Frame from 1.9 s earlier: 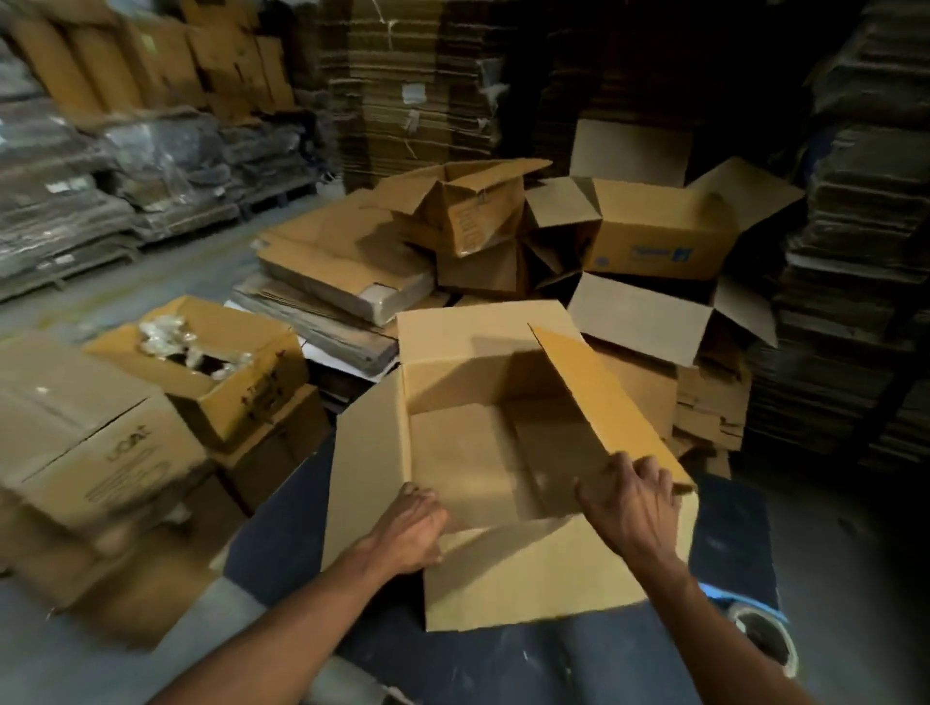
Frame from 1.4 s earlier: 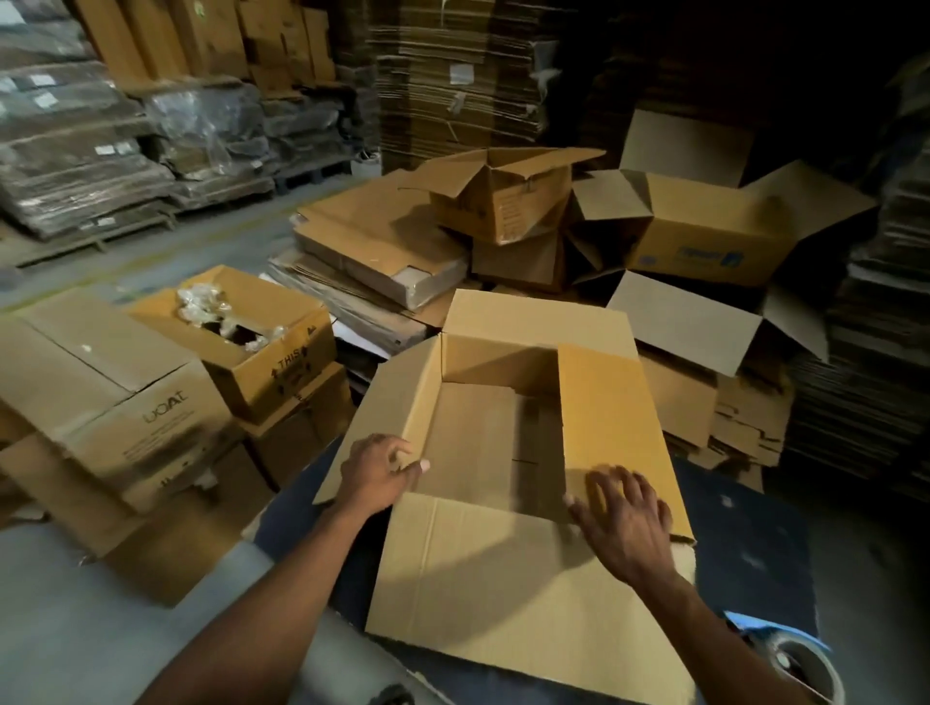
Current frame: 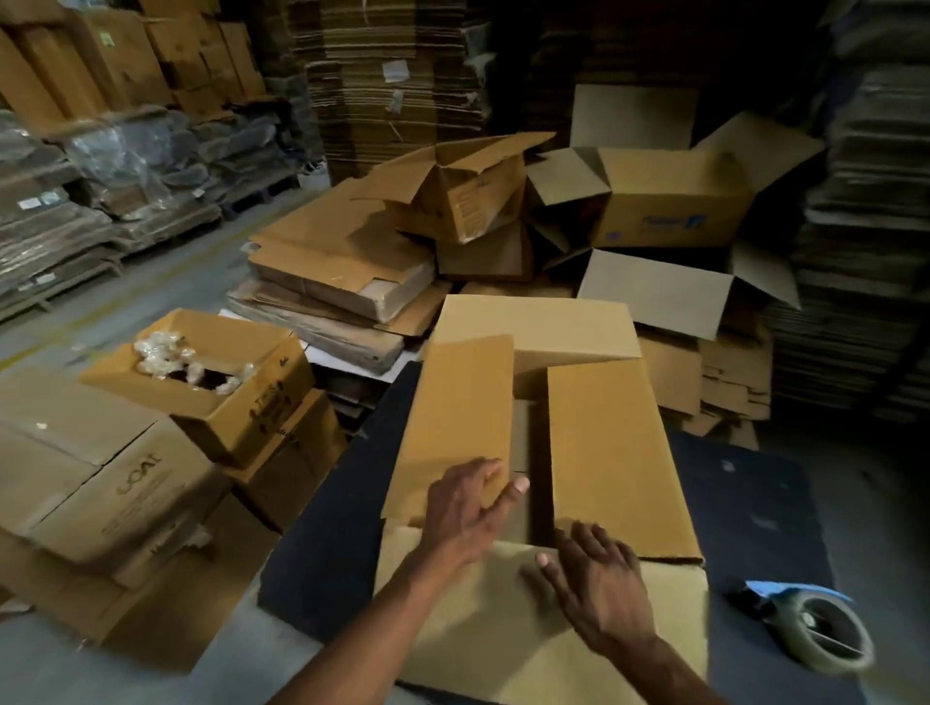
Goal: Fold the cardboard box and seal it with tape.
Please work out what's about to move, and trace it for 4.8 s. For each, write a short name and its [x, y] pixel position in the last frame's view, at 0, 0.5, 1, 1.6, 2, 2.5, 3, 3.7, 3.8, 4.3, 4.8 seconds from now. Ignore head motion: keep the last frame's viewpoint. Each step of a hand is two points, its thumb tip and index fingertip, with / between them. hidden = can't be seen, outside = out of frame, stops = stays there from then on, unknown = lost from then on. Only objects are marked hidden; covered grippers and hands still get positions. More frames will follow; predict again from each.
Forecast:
yellow-brown cardboard box: [538, 480] [535, 470] [534, 469] [534, 481] [537, 503] [535, 512] [560, 522] [529, 459] [529, 457] [531, 454] [562, 480]
left hand: [525, 475]/[505, 458] [602, 481]/[522, 437] [599, 485]/[525, 441] [598, 485]/[524, 415] [586, 489]/[538, 436] [617, 674]/[586, 592] outside/[640, 598] [577, 483]/[560, 415] [575, 469]/[557, 404] [573, 462]/[577, 440] [604, 483]/[604, 463]
right hand: [546, 554]/[553, 528] [713, 379]/[691, 389] [741, 342]/[685, 360] [670, 373]/[658, 385] [652, 459]/[674, 436] [725, 696]/outside [854, 656]/[750, 620] [637, 534]/[645, 521] [633, 538]/[643, 523] [737, 530]/[734, 512] [811, 613]/[794, 586]

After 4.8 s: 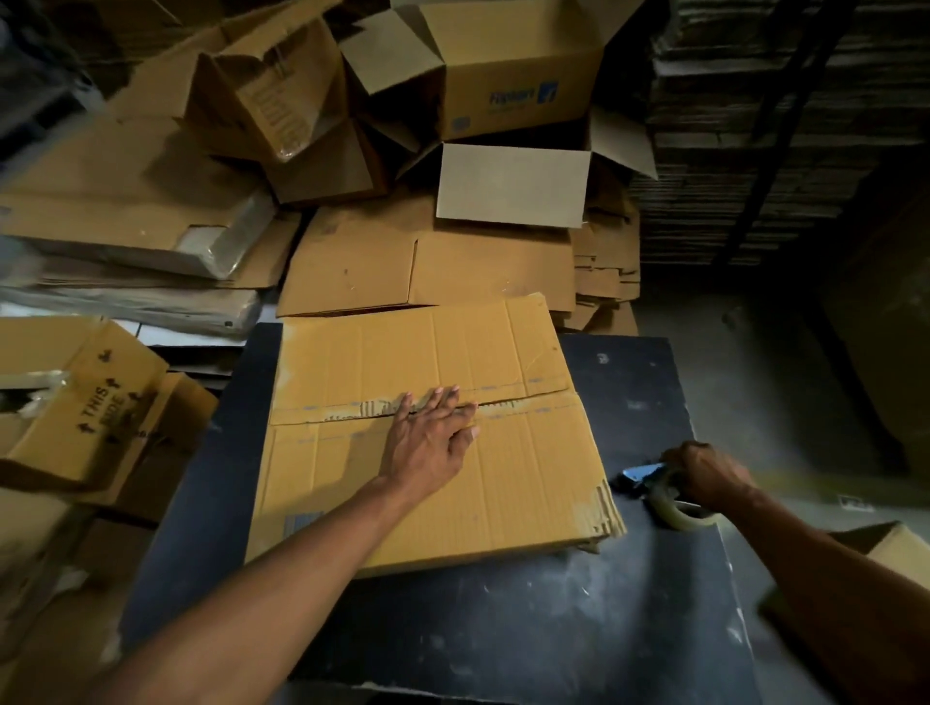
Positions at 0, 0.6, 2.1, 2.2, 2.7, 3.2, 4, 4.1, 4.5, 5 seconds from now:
yellow-brown cardboard box: [429, 433] [451, 436] [461, 462] [461, 462] [461, 462] [461, 462] [461, 462] [461, 462] [442, 462] [462, 459]
blue tape dispenser with clear tape roll: [671, 493] [540, 386] [414, 415] [411, 416] [339, 426] [368, 433] [336, 440] [343, 442] [348, 440] [361, 443]
left hand: [470, 426]/[471, 401] [402, 414]/[364, 365] [366, 402]/[385, 410] [363, 403]/[382, 410] [296, 414]/[302, 422] [247, 445]/[255, 452] [294, 450]/[301, 466] [297, 454]/[292, 465] [276, 435]/[288, 425] [319, 468]/[281, 429]
right hand: [674, 484]/[660, 462] [559, 407]/[543, 344] [444, 442]/[429, 387] [443, 443]/[428, 388] [365, 440]/[336, 384] [392, 456]/[365, 397] [362, 472]/[343, 409] [367, 466]/[347, 419] [369, 457]/[352, 422] [390, 456]/[354, 423]

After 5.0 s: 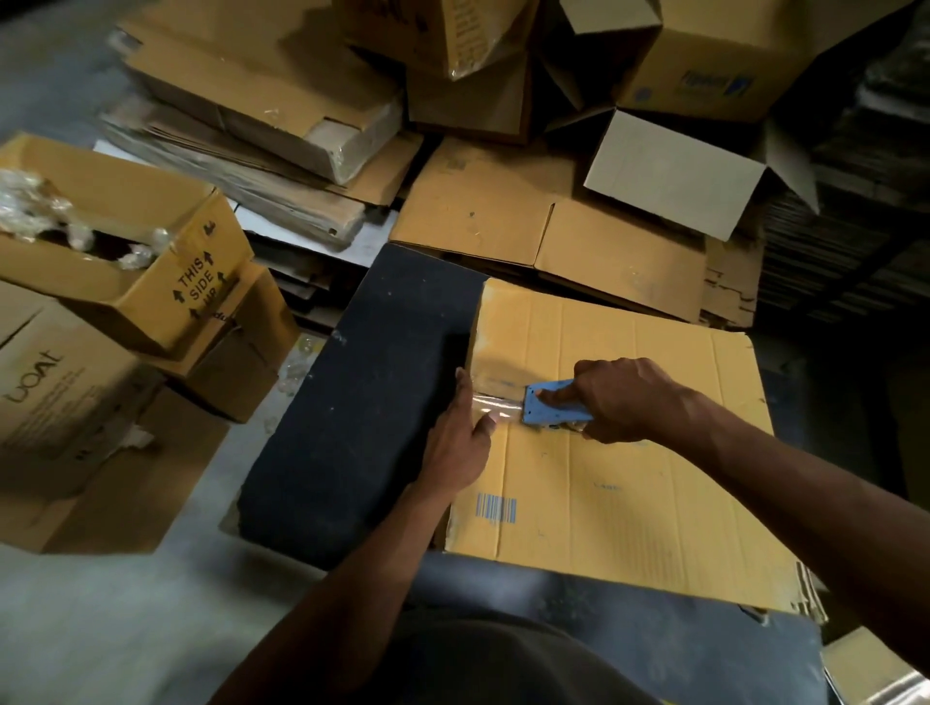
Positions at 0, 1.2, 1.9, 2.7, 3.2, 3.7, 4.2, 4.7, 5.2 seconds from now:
yellow-brown cardboard box: [622, 443] [625, 445] [618, 450] [558, 445] [569, 441] [561, 447] [563, 446] [567, 443] [609, 453]
blue tape dispenser with clear tape roll: [559, 404] [588, 412] [657, 434] [601, 436] [658, 450] [692, 466] [728, 476] [802, 499] [774, 512]
left hand: [495, 414]/[459, 364] [583, 472]/[546, 387] [572, 475]/[535, 383] [560, 482]/[545, 400] [630, 512]/[598, 417] [657, 513]/[615, 424] [737, 534]/[664, 435] [726, 522]/[664, 434] [741, 530]/[725, 483]
right hand: [573, 423]/[537, 381] [605, 420]/[563, 389] [668, 443]/[626, 404] [621, 445]/[583, 414] [681, 460]/[646, 430] [712, 470]/[695, 449] [752, 492]/[697, 450] [816, 520]/[761, 466] [800, 523]/[755, 495]

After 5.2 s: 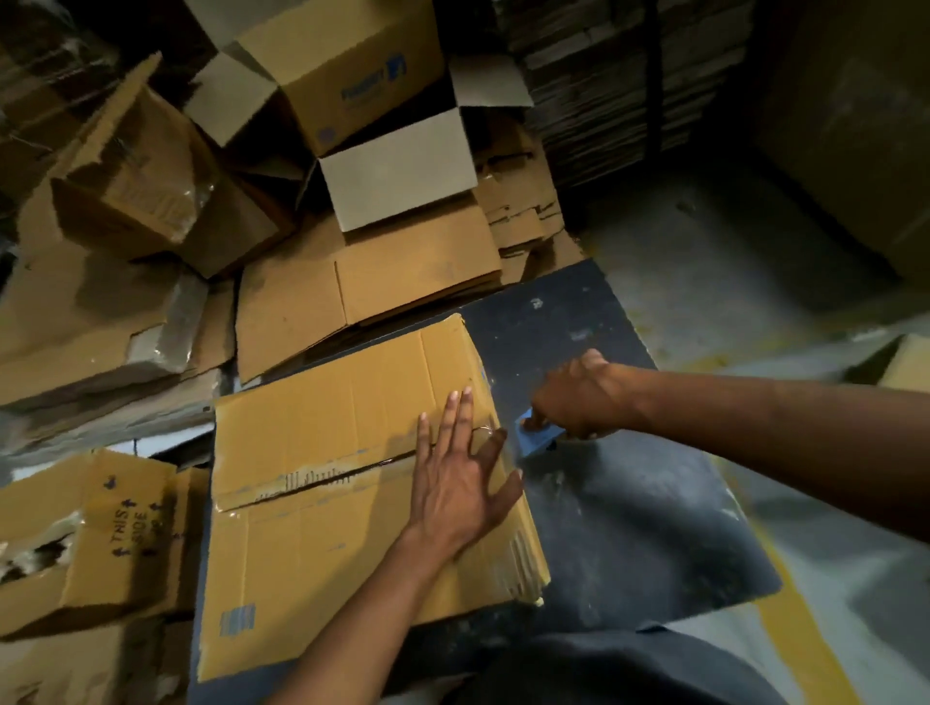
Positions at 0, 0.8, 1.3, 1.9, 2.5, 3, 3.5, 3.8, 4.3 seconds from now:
yellow-brown cardboard box: [363, 491] [405, 469] [425, 465] [406, 474] [374, 482] [295, 501] [303, 494] [280, 503] [319, 500]
blue tape dispenser with clear tape roll: [542, 430] [643, 424] [629, 418] [635, 410] stops
left hand: [517, 469]/[503, 430] [526, 473]/[501, 450] [563, 482]/[539, 468] [474, 422]/[469, 388] [468, 417]/[468, 388] [162, 483]/[164, 469] [200, 505]/[232, 496] [219, 500]/[232, 495] [196, 478]/[193, 448]
right hand: [567, 425]/[531, 423] [641, 417]/[618, 407] [629, 406]/[616, 388] [495, 409]/[499, 397] [505, 392]/[511, 369] [199, 470]/[211, 451] [192, 477]/[221, 436] [182, 476]/[213, 432] [318, 430]/[327, 383]

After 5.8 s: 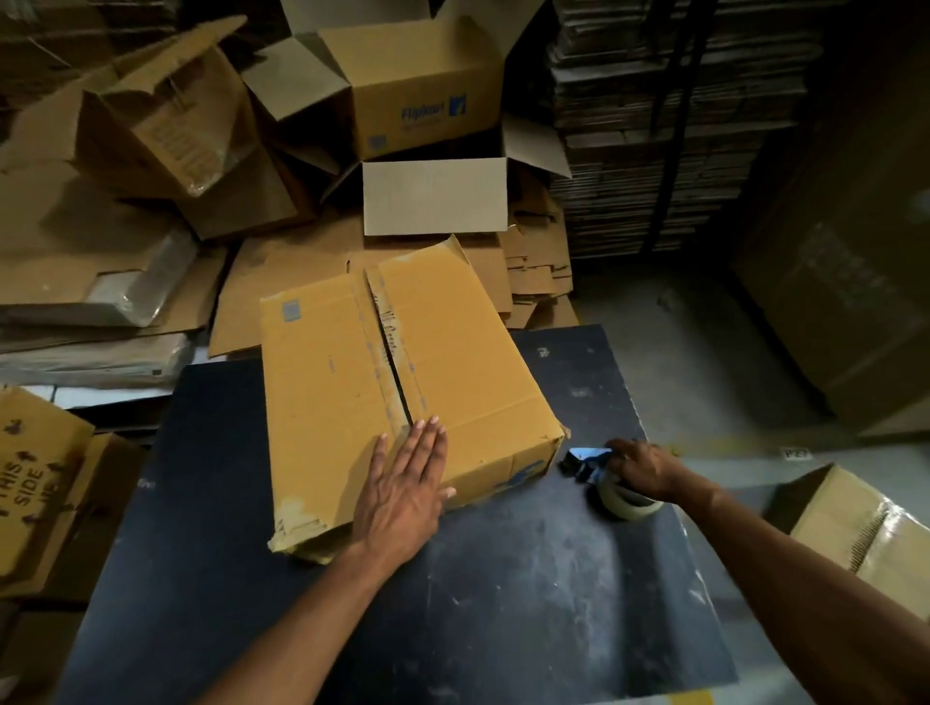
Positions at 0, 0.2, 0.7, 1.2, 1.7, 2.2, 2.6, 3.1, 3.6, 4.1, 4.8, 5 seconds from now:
blue tape dispenser with clear tape roll: [616, 481] [615, 486] [589, 534] [469, 513] [366, 503] [369, 504] [365, 510] [368, 506] [367, 505] [365, 509] [468, 476] [486, 470]
left hand: [447, 487]/[432, 433] [450, 485]/[437, 430] [491, 491]/[513, 542] [390, 481]/[433, 501] [232, 548]/[240, 557] [237, 534]/[235, 553] [271, 537]/[281, 557] [235, 533]/[243, 551] [279, 533]/[292, 565] [258, 546]/[251, 539] [313, 543]/[321, 504] [314, 546]/[321, 505]
right hand: [615, 459]/[611, 447] [621, 477]/[613, 460] [590, 525]/[568, 482] [477, 542]/[438, 457] [378, 508]/[314, 482] [381, 497]/[323, 486] [378, 497]/[319, 492] [387, 496]/[323, 486] [390, 498]/[322, 486] [394, 509]/[325, 493] [496, 471]/[436, 460] [520, 467]/[457, 456]

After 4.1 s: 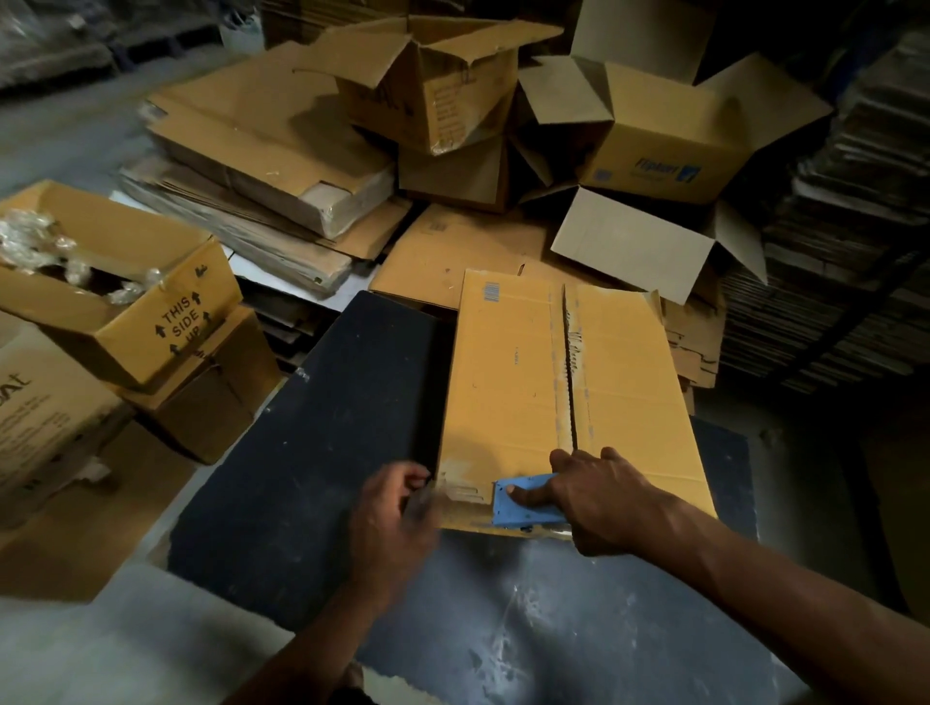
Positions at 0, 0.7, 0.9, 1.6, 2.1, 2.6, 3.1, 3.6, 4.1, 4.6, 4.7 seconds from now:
yellow-brown cardboard box: [570, 404] [565, 410] [564, 412] [557, 414] [566, 420] [567, 423] [571, 428] [571, 430] [606, 416] [614, 409] [616, 409]
blue tape dispenser with clear tape roll: [530, 503] [633, 525] [651, 528] [703, 534] [772, 547] [769, 537] [760, 535] [840, 546] [759, 546] [768, 585] [764, 593]
left hand: [447, 488]/[425, 476] [452, 504]/[482, 476] [450, 506]/[478, 476] [572, 570]/[581, 508] [641, 577]/[613, 506] [662, 604]/[643, 503] [732, 592]/[723, 503] [724, 605]/[700, 522] [767, 582]/[758, 515] [776, 587]/[716, 526] [779, 588]/[712, 534]
right hand: [565, 519]/[507, 471] [673, 536]/[608, 493] [696, 544]/[628, 500] [751, 547]/[667, 508] [811, 568]/[741, 515] [812, 555]/[745, 505] [807, 550]/[744, 507] [889, 565]/[823, 519] [773, 553]/[748, 522] [780, 583]/[744, 547] [785, 588]/[741, 552]

